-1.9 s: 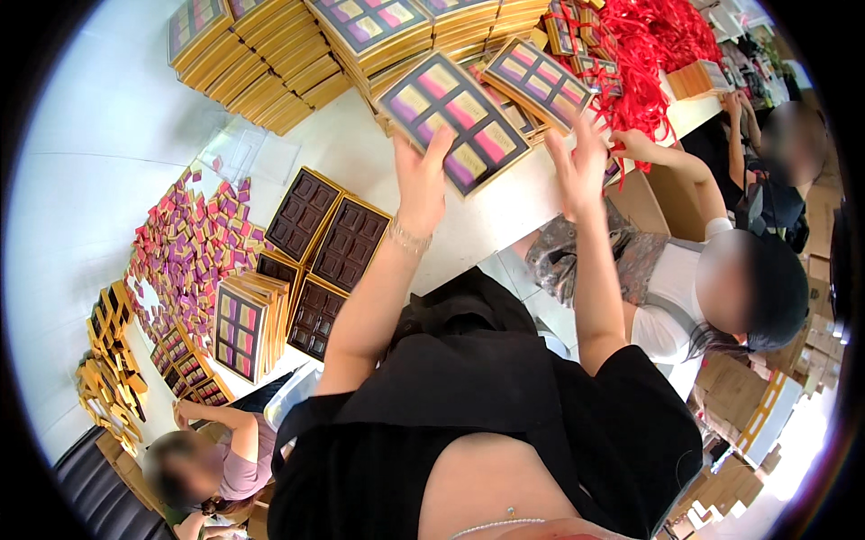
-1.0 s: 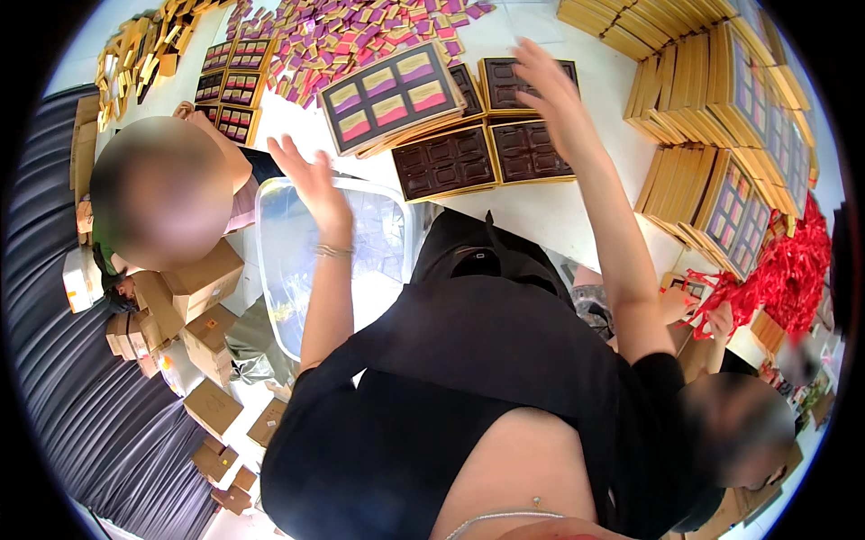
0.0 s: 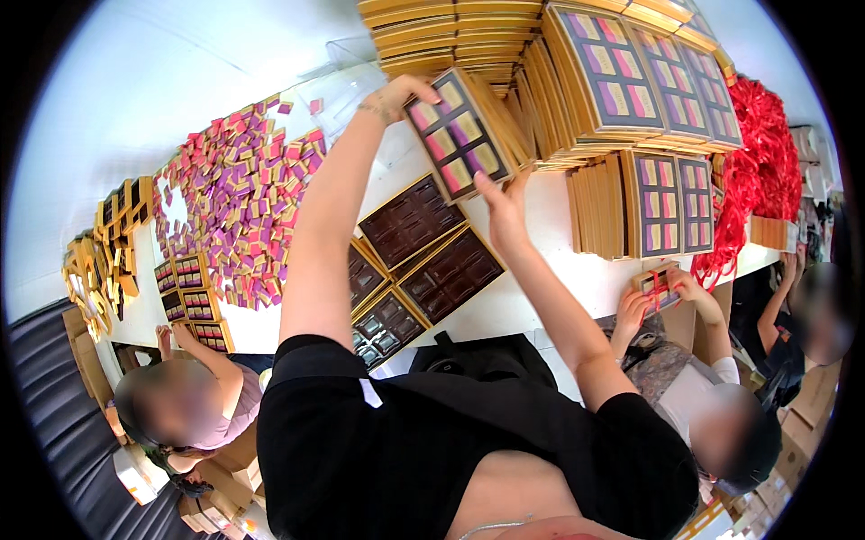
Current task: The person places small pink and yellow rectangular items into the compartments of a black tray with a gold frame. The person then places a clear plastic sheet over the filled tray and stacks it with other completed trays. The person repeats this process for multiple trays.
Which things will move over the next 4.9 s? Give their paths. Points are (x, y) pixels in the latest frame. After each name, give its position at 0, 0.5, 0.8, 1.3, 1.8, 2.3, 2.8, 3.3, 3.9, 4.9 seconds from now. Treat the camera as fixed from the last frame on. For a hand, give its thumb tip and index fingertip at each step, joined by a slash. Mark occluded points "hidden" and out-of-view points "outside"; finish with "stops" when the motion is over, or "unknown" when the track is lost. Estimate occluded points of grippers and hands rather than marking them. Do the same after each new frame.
stack of filled gold chocolate trays: (456, 136) (495, 141) (491, 120) stops
left hand: (435, 98)/(452, 90) (482, 101)/(476, 98) (479, 96)/(492, 107) (485, 105)/(483, 104) (326, 311)/(330, 296) (309, 248)/(296, 239) (297, 242)/(292, 238) (321, 284)/(325, 270) (320, 296)/(302, 284) (299, 256)/(291, 249)
right hand: (475, 178)/(518, 155) (511, 167)/(502, 159) (506, 146)/(494, 138) (514, 139)/(494, 139) (462, 192)/(463, 195) (334, 200)/(331, 192) (301, 201)/(295, 190) (350, 262)/(334, 265) (342, 260)/(327, 272) (315, 217)/(309, 213)

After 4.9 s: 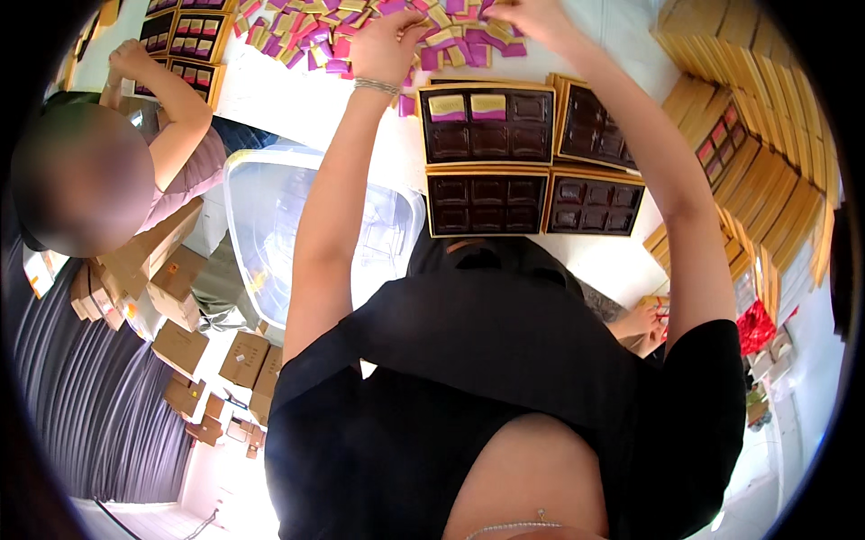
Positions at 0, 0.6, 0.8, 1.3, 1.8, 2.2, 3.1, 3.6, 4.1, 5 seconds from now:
purple and gold wrapped chocolate: hidden hidden hidden hidden hidden (609, 89) (624, 125) stops
purple and gold wrapped chocolate: hidden hidden hidden hidden (570, 15) (644, 119) hidden hidden hidden (649, 132)
left hand: (426, 35)/(421, 20) (523, 129)/(534, 97) (522, 166)/(529, 104) (522, 150)/(531, 93) (455, 4)/outside (595, 79)/(590, 65) (574, 157)/(575, 93) (520, 158)/(525, 97) (439, 43)/(432, 21) (443, 214)/(439, 193)
right hand: (493, 15)/(486, 4) (591, 123)/(594, 85) (562, 151)/(584, 98) (532, 44)/(532, 28) (572, 32)/(565, 7) (642, 125)/(644, 101) (594, 155)/(620, 111) (598, 159)/(624, 112) (522, 45)/(513, 29) (529, 157)/(517, 150)

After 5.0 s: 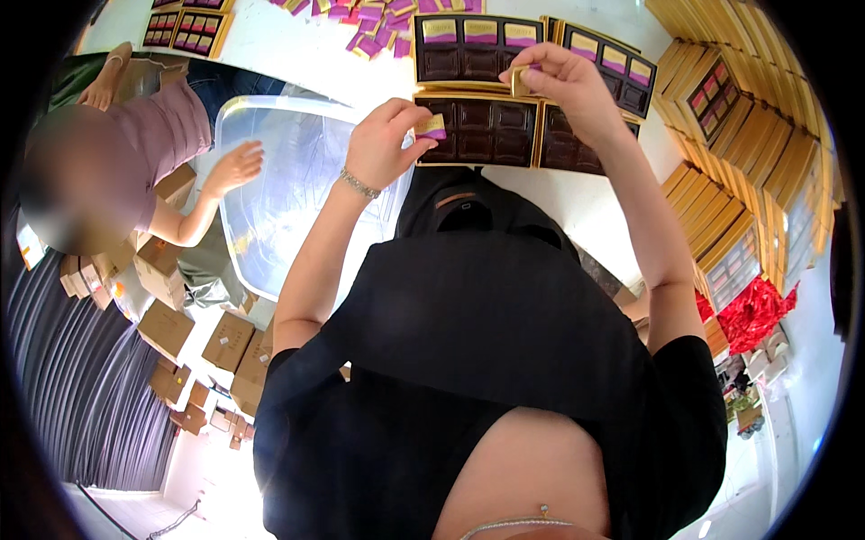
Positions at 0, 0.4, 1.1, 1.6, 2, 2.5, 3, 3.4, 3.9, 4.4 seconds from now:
purple and gold wrapped chocolate: (522, 80) (483, 115) (479, 117) stops
left hand: (432, 142)/(429, 117) (438, 131)/(437, 104) (453, 169)/(451, 122) (419, 16)/outside outside (496, 115)/(494, 99) (515, 174)/(517, 114) (515, 166)/(511, 102) outside outside
right hand: (520, 75)/(508, 69) (486, 108)/(491, 98) (459, 175)/(468, 118) outside outside (573, 122)/(577, 116) (533, 165)/(559, 116) (553, 140)/(568, 99) (418, 5)/(396, 1) (554, 1)/outside

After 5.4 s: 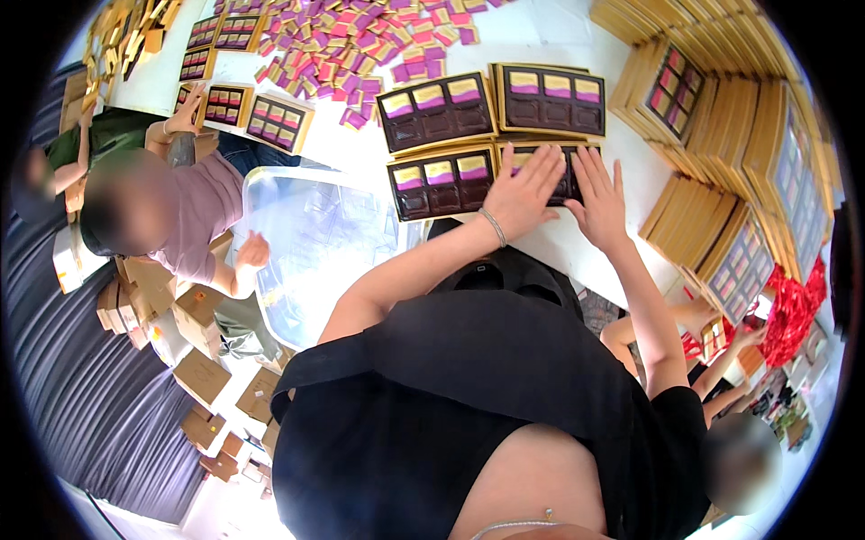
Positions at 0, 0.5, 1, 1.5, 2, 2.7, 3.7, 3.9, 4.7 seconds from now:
purple and gold wrapped chocolate: (518, 128) (553, 164) stops
purple and gold wrapped chocolate: (553, 129) (584, 164) stops
pink and gold wrapped chocolate: hidden hidden hidden hidden hidden hidden hidden (427, 44) (438, 125)
pink and gold wrapped chocolate: hidden hidden hidden hidden hidden hidden (456, 45) (526, 33) hidden
left hand: (557, 218)/(561, 163) (434, 30)/(432, 19) (424, 30)/(409, 19) (404, 135)/(391, 126) (429, 165)/(407, 126) (446, 51)/(440, 33) (439, 24)/(441, 9) (429, 53)/(424, 46) (463, 175)/(444, 124)
right hand: (567, 199)/(578, 158) (477, 27)/(487, 21) (459, 10)/(467, 9) (518, 131)/(525, 109) (517, 153)/(524, 116) (554, 149)/(535, 121) (463, 43)/(463, 35) (533, 40)/(532, 32) (545, 159)/(553, 114)

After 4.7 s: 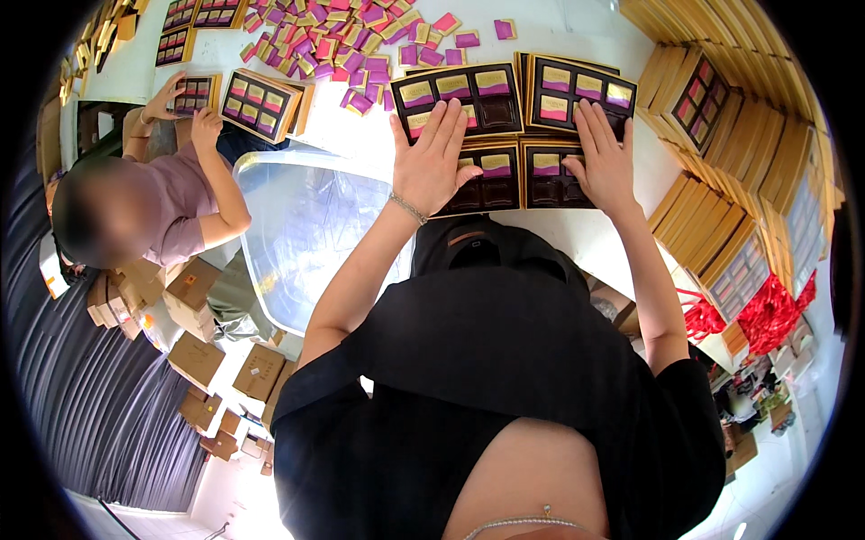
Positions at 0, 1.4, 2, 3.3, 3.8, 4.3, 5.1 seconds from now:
pink and gold wrapped chocolate: hidden (518, 53) (455, 161) hidden (430, 201) stops
pink and gold wrapped chocolate: hidden (588, 52) (600, 108) (624, 124) (616, 126) stops
left hand: (482, 169)/(463, 113) (512, 53)/(514, 41) (447, 155)/(448, 146) (434, 213)/(438, 188) (384, 136)/(366, 109) (422, 30)/(407, 14) (424, 38)/(431, 16)
right hand: (565, 155)/(578, 111) (588, 60)/(583, 42) (596, 102)/(603, 102) (629, 118)/(632, 121) (613, 129)/(627, 119) (558, 49)/(555, 25) (489, 17)/(479, 1)

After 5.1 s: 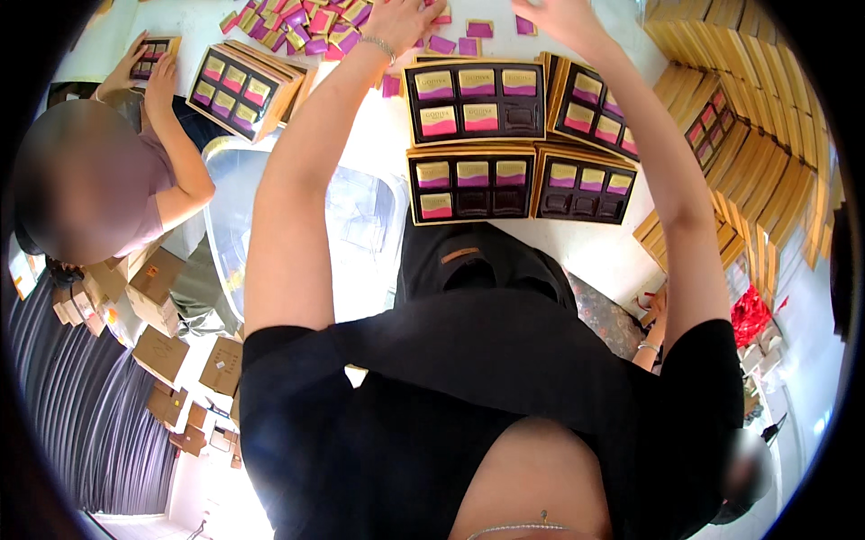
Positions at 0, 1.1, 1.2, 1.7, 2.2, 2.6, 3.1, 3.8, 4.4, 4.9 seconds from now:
pink and gold wrapped chocolate: (438, 13) (472, 202) (472, 202) (472, 202) (472, 202) (472, 202) (472, 202) (472, 202) (472, 202) hidden
pink and gold wrapped chocolate: hidden hidden hidden hidden hidden hidden (332, 21) (316, 15) (388, 19) (504, 193)
pink and gold wrapped chocolate: hidden hidden hidden hidden hidden hidden hidden outside outside (563, 188)
left hand: (428, 21)/outside (459, 219)/(470, 190) (456, 218)/(468, 188) (454, 217)/(461, 185) (458, 222)/(452, 175) (387, 107)/(366, 65) (348, 24)/(322, 10) (325, 14)/(308, 5) (390, 22)/(386, 6) (500, 194)/(498, 183)
right hand: (522, 10)/outside (499, 232)/(472, 183) (497, 236)/(469, 183) (496, 233)/(471, 183) (495, 232)/(472, 181) (482, 103)/(459, 76) (416, 6)/(387, 1) (379, 0)/outside outside (571, 191)/(574, 187)

